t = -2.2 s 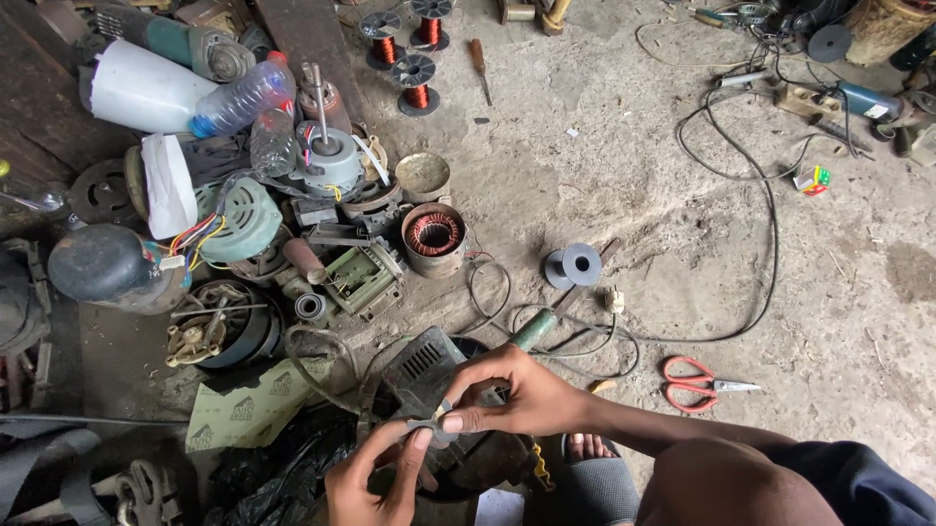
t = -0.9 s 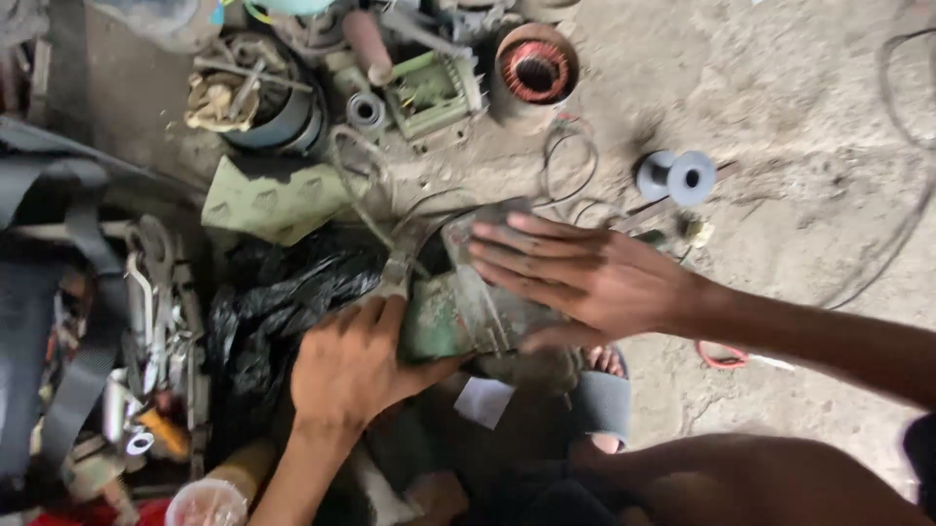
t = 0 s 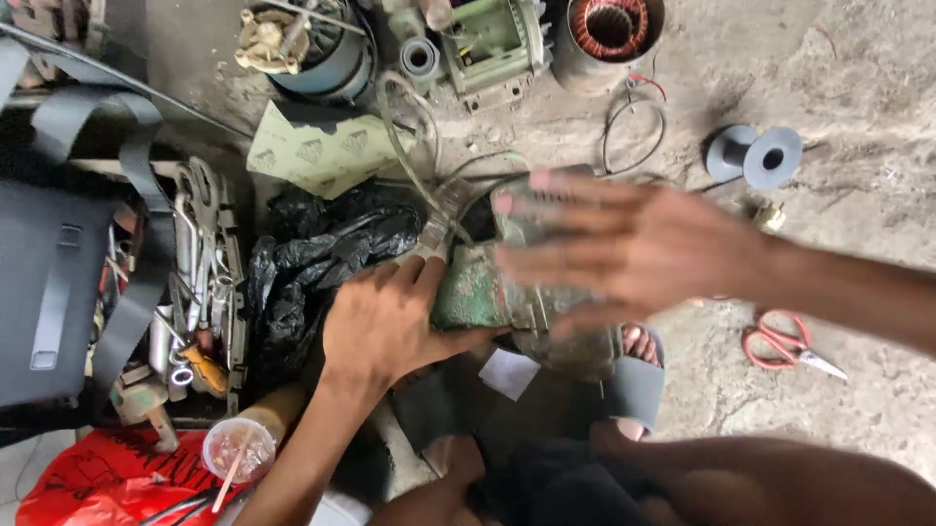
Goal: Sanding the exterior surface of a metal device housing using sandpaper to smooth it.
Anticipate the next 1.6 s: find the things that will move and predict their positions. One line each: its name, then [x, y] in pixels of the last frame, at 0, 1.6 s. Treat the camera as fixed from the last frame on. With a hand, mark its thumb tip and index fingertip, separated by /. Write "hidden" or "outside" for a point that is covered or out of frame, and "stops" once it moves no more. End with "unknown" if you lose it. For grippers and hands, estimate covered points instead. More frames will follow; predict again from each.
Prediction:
right hand: [559, 333]/[501, 259] [641, 232]/[614, 237]

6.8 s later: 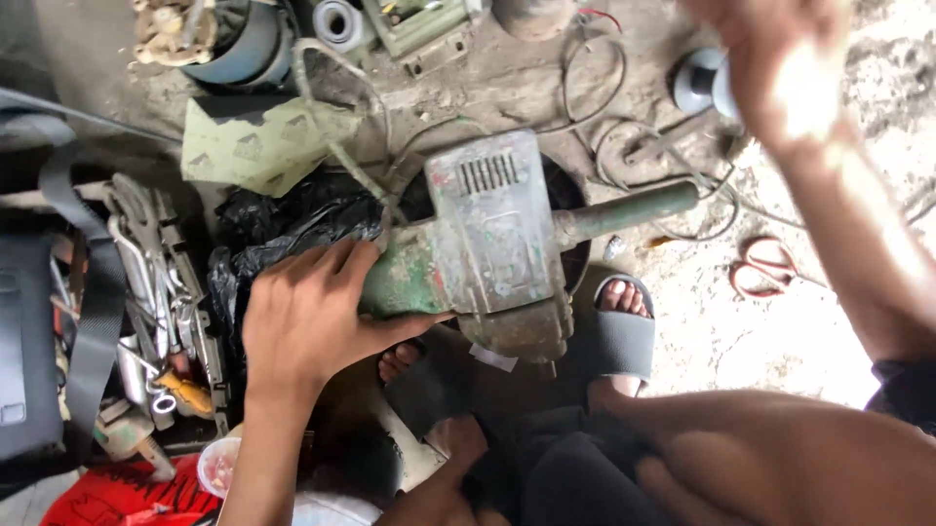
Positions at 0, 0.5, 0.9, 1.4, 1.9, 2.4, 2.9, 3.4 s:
green and grey electric drill: [490, 245] [483, 255] [473, 265] [490, 249] [552, 282] stops
small grey sandpaper piece: hidden [512, 137] [509, 136] [564, 93] [521, 233] [552, 271] [547, 291] [554, 286]
left hand: [433, 316]/[369, 247] [415, 326]/[357, 267] [400, 309]/[355, 269] [407, 290]/[367, 258] [498, 270]/[455, 206] [523, 294]/[520, 274] [516, 306]/[517, 284] [532, 294]/[522, 276]
right hand: [786, 33]/[760, 8] [544, 139]/[543, 123] [513, 152]/[523, 121] [575, 123]/[566, 92] [549, 244]/[560, 225] [563, 288]/[568, 273] [555, 302]/[566, 282] [555, 304]/[563, 282]

